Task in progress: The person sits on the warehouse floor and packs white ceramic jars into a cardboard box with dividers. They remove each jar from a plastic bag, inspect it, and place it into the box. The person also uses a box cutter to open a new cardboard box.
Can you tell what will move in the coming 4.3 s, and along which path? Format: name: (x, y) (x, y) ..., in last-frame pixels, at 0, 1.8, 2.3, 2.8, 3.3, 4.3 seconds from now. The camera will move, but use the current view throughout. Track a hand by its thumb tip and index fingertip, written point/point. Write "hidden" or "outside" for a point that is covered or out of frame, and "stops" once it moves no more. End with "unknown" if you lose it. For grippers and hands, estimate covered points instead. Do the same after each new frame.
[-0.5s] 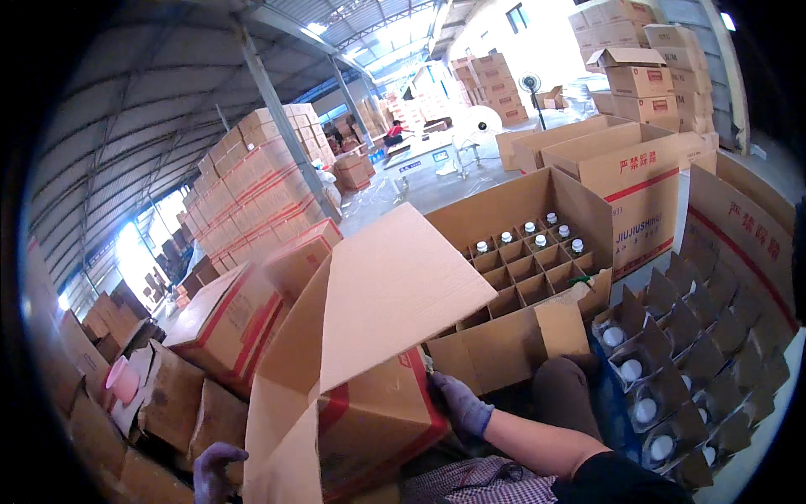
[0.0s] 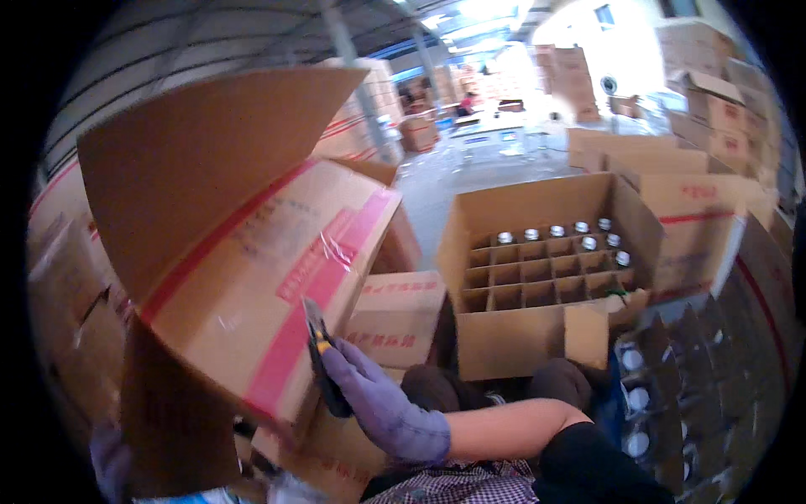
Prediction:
empty cardboard box with red stripes: (246, 283) (226, 301) (229, 297) (234, 301) (234, 301) (227, 296)
black and yellow box cutter: (325, 359) (263, 295) (285, 297) (275, 326) (269, 319) (267, 295)
left hand: (164, 500)/(125, 448) (223, 366)/(232, 337) (217, 358)/(221, 328) (215, 357)/(217, 329) (218, 356)/(217, 330) (242, 326)/(225, 299)
right hand: (325, 347)/(312, 358) (270, 293)/(262, 288) (287, 305)/(288, 292) (275, 332)/(278, 323) (270, 329)/(276, 321) (279, 296)/(253, 277)

